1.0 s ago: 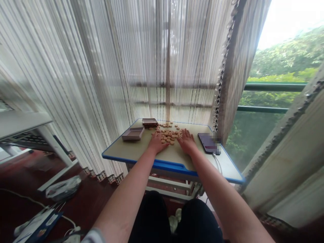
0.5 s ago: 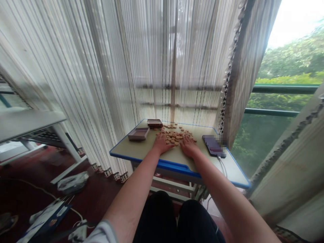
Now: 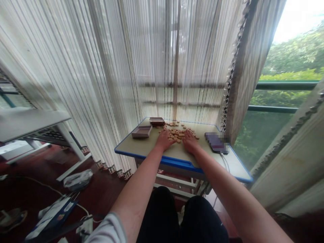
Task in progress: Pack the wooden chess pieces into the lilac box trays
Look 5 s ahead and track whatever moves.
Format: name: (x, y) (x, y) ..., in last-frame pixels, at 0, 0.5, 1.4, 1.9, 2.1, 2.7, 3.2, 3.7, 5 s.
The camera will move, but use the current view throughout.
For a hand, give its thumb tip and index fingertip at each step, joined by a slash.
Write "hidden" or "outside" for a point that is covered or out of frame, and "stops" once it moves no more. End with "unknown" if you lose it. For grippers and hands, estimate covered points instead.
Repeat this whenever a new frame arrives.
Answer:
lilac box tray: (142, 130) (142, 130) (142, 131) (148, 127) (164, 130) (188, 133) (186, 154) (184, 157) (184, 157)
left hand: (176, 141)/(169, 130) (165, 134)/(162, 129) (150, 137)/(144, 134) (151, 134)/(151, 134) (163, 136)/(162, 136) (184, 139)/(184, 137) (168, 124)/(168, 123) (173, 133)/(172, 131) (174, 134)/(175, 134)
right hand: (183, 138)/(184, 131) (183, 138)/(185, 130) (178, 140)/(177, 133) (184, 136)/(181, 135) (190, 131)/(187, 131) (192, 134)/(190, 128) (189, 140)/(188, 142) (188, 138)/(188, 138) (185, 134)/(183, 132)

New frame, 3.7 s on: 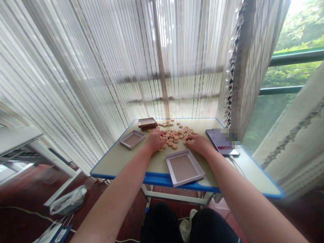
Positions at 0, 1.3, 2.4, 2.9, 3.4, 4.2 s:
left hand: (167, 137)/(166, 134) (168, 137)/(169, 137) (171, 139)/(172, 138) stops
right hand: (186, 141)/(187, 140) (183, 137)/(180, 133) (184, 138)/(182, 138) (184, 139)/(185, 139) (182, 140)/(178, 140) (183, 141)/(182, 139)

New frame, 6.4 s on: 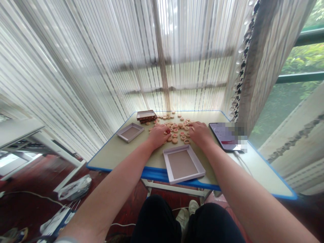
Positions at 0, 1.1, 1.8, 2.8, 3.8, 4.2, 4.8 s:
left hand: (170, 134)/(170, 133) (171, 138)/(169, 137) (171, 138)/(170, 136) (162, 133)/(166, 132) (165, 132)/(164, 135) (162, 131)/(163, 132) (161, 136)/(163, 133)
right hand: (189, 128)/(187, 127) (194, 129)/(193, 129) (194, 131)/(194, 131) (196, 130)/(193, 127) (198, 133)/(195, 129) (197, 129)/(197, 129) (198, 132)/(191, 129)

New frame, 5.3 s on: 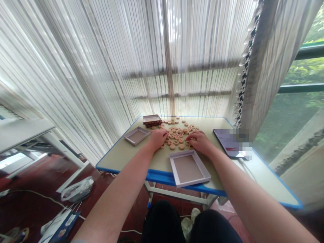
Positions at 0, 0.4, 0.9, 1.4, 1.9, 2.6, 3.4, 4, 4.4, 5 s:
left hand: (168, 134)/(167, 136) (166, 135)/(169, 136) (169, 135)/(169, 136) (160, 131)/(163, 127) (167, 136)/(170, 136) (167, 131)/(168, 131) (166, 133)/(167, 126) (169, 135)/(167, 132) (166, 131)/(167, 129) (167, 131)/(167, 132)
right hand: (191, 139)/(186, 140) (187, 141)/(184, 143) (184, 143)/(185, 142) (192, 139)/(187, 137) (189, 134)/(187, 130) (199, 129)/(198, 128) (185, 132)/(185, 132) (189, 129)/(186, 130) (188, 132)/(188, 132) (188, 130)/(186, 128)

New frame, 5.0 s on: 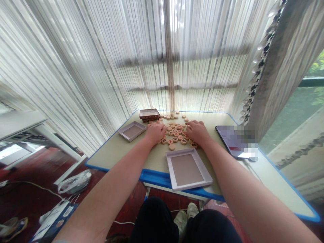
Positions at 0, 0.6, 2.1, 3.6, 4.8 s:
left hand: (166, 127)/(165, 129) (165, 130)/(164, 125) (168, 131)/(165, 129) (166, 129)/(171, 127) (152, 130)/(156, 129)
right hand: (188, 127)/(186, 125) (184, 129)/(185, 129) (191, 126)/(189, 128) (189, 126)/(188, 127) (171, 138)/(168, 135)

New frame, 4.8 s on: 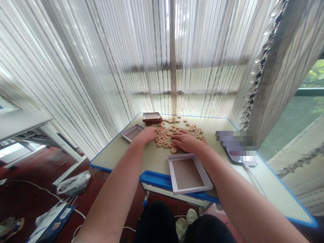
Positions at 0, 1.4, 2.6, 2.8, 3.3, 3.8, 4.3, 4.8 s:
left hand: (155, 133)/(158, 133) (157, 136)/(157, 134) (155, 133)/(157, 133) (154, 132)/(156, 129) (153, 130)/(155, 127) (155, 129)/(156, 129) (156, 130)/(155, 128) (155, 128)/(155, 123)
right hand: (173, 142)/(169, 139) (179, 136)/(179, 138) (181, 137)/(178, 137) (181, 137)/(178, 136) (181, 136)/(178, 136) (185, 138)/(181, 137) (188, 138)/(181, 139) (192, 131)/(187, 132)

